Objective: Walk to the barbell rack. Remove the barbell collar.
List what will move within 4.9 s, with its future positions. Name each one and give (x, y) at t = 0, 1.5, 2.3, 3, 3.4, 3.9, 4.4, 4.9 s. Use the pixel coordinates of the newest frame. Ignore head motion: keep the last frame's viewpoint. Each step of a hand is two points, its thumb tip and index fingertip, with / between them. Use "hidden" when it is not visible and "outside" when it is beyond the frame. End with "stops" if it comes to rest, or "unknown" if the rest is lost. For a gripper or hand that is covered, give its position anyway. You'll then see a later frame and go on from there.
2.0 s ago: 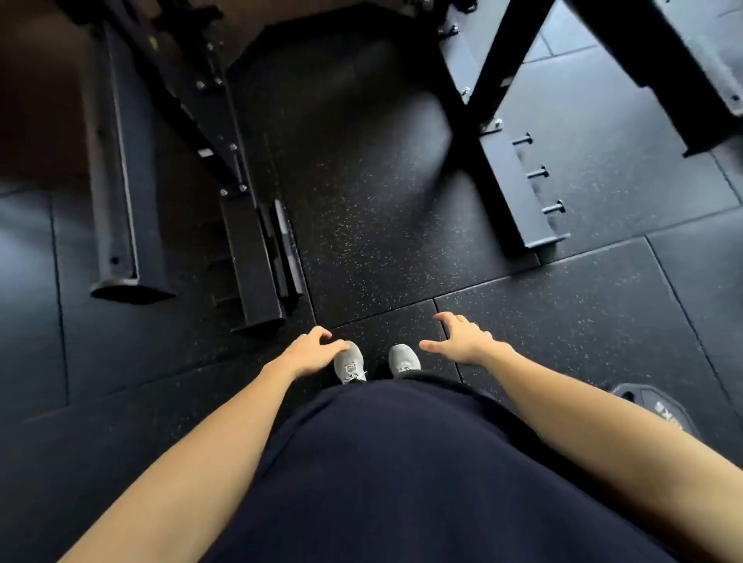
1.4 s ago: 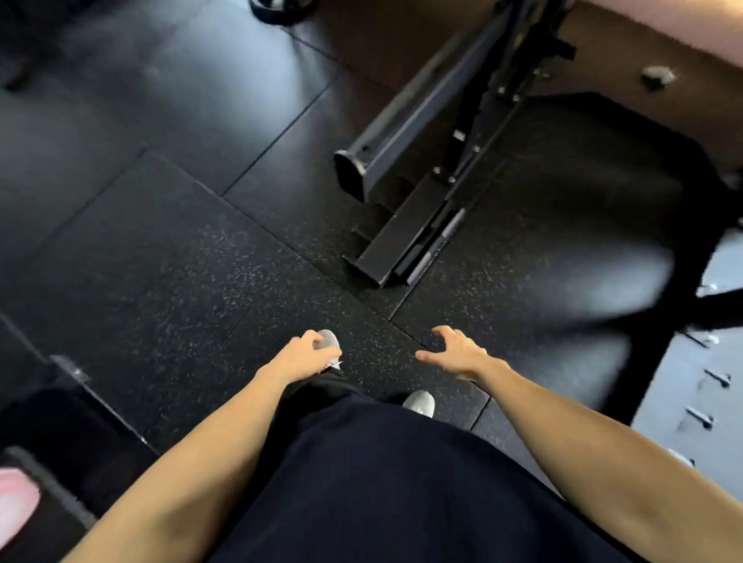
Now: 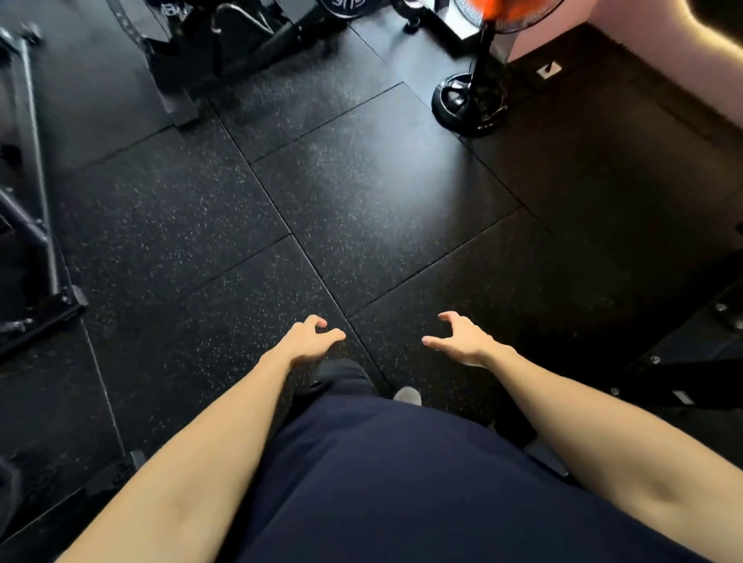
left hand: (344, 332)/(326, 325) (489, 21)/(482, 29) (567, 55)/(575, 83) outside outside unknown
right hand: (422, 339)/(440, 316) (509, 56)/(526, 76) (530, 78)/(524, 117) (686, 18)/(701, 61) outside unknown

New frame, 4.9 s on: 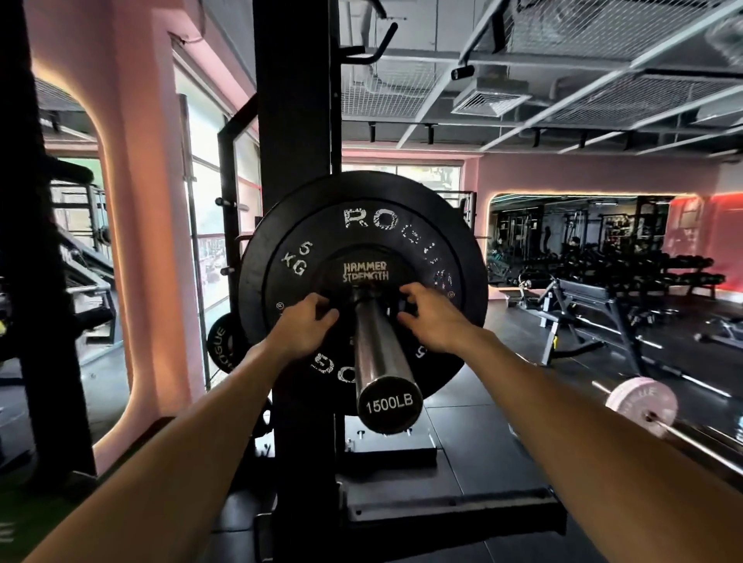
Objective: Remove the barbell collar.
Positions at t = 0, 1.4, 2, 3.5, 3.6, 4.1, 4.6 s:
black barbell collar: (367, 305) (367, 299) (368, 301) (376, 322) (380, 330) (417, 429) outside
left hand: (337, 311)/(328, 303) (352, 281)/(352, 298) (361, 272)/(351, 294) (358, 301)/(353, 317) (360, 307)/(352, 322) (396, 385)/(389, 389) outside
right hand: (397, 316)/(401, 290) (375, 281)/(384, 292) (364, 274)/(391, 290) (409, 301)/(411, 318) (416, 309)/(419, 329) (474, 368)/(472, 408) (658, 432)/(659, 481)

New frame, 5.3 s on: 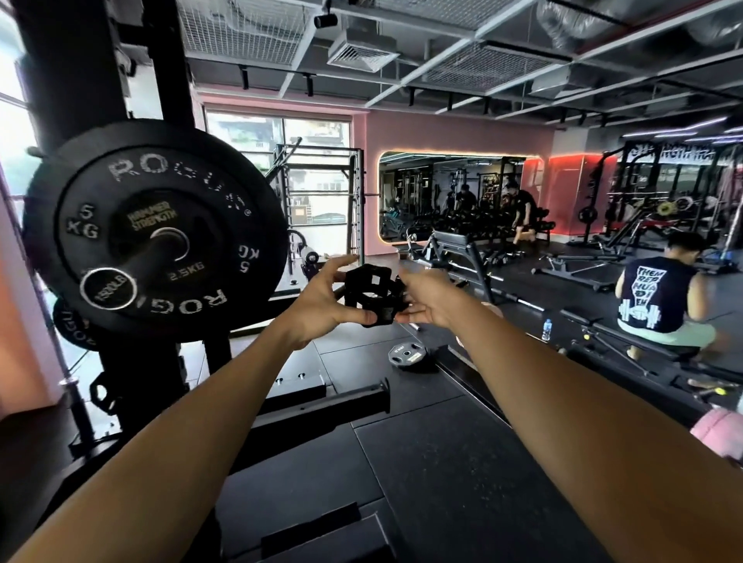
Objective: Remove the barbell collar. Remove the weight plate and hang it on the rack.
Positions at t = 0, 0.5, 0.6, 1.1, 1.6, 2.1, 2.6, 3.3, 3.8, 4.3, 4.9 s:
black barbell collar: (374, 294) (356, 317) (353, 325) (357, 370) (355, 394) (354, 388) stops
left hand: (372, 322)/(361, 265) (351, 337)/(348, 306) (347, 343)/(345, 314) (352, 378)/(353, 357) (352, 400)/(352, 377) (354, 392)/(345, 367) (366, 375)/(357, 352) (371, 359)/(355, 317) (197, 397)/(183, 328) (53, 353)/(33, 280) (94, 250)/(82, 229)
right hand: (396, 272)/(392, 283) (367, 308)/(369, 315) (363, 316)/(367, 321) (365, 363)/(367, 366) (363, 384)/(370, 391) (366, 375)/(376, 377) (378, 363)/(386, 351) (380, 354)/(390, 320) (209, 382)/(238, 325) (142, 331)/(172, 270) (197, 254)/(215, 239)

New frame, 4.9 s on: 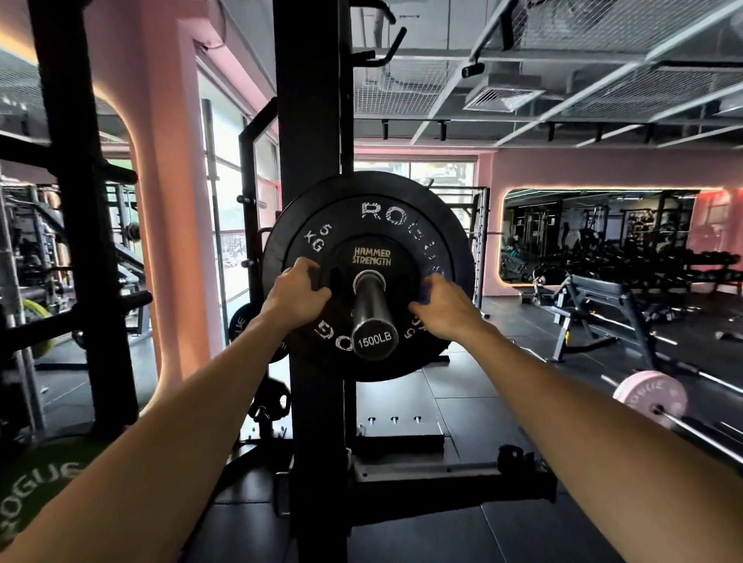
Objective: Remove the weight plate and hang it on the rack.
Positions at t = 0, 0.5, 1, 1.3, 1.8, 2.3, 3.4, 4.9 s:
small black 2.5 kg Hammer Strength plate: (370, 282) (370, 283) (370, 289) (373, 308) (363, 343) outside outside (9, 148)
left hand: (327, 291)/(317, 271) (334, 278)/(320, 261) (334, 289)/(317, 265) (319, 301)/(310, 281) (267, 328)/(269, 305) outside outside outside
right hand: (411, 302)/(422, 287) (403, 285)/(416, 269) (406, 289)/(421, 273) (418, 302)/(429, 287) (424, 322)/(432, 295) (92, 335)/(123, 305) outside (32, 141)/(48, 141)

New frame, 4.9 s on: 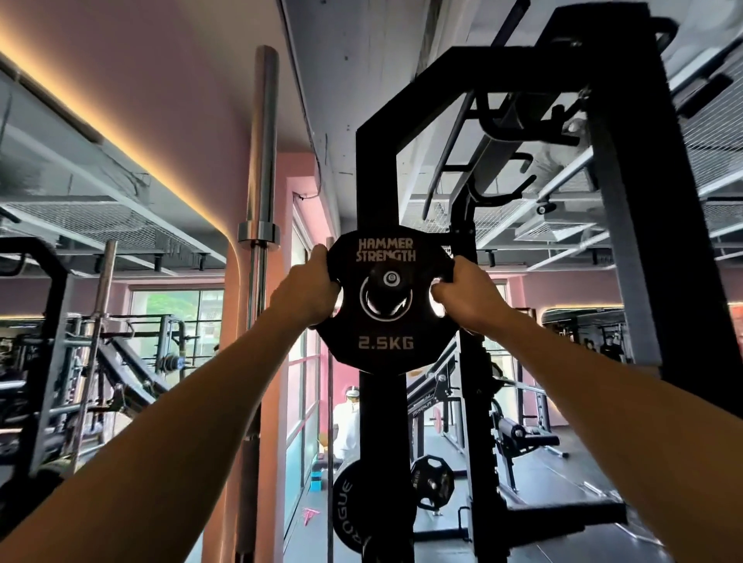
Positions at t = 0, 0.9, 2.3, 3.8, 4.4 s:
left hand: (331, 277)/(327, 265) (338, 305)/(330, 284) outside/(584, 539) unknown
right hand: (435, 287)/(437, 286) (426, 311)/(439, 299) outside unknown

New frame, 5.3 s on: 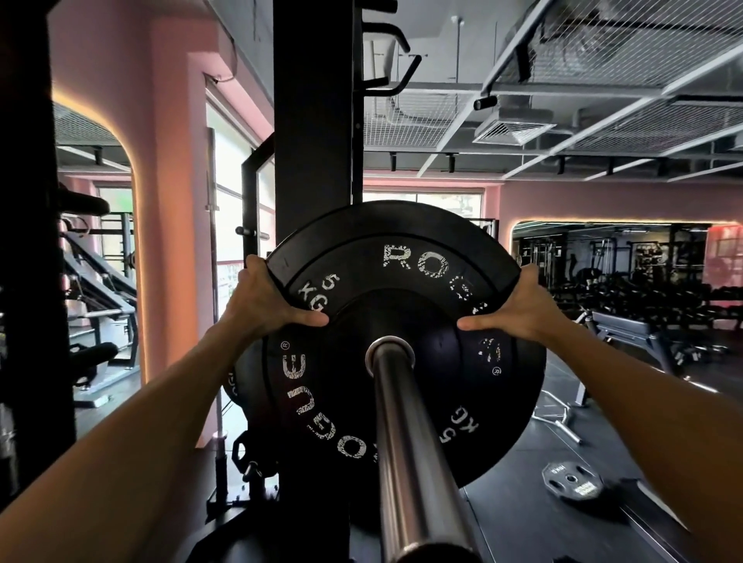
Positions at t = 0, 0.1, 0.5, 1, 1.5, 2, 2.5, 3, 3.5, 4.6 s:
large black 5 kg Rogue plate: (389, 355) (391, 361) (401, 412) outside hidden hidden hidden outside outside outside
left hand: (331, 322)/(270, 266) (326, 325)/(264, 267) (306, 361)/(220, 272) outside unknown
right hand: (460, 324)/(510, 280) (465, 328)/(516, 283) (515, 368)/(580, 295) outside unknown

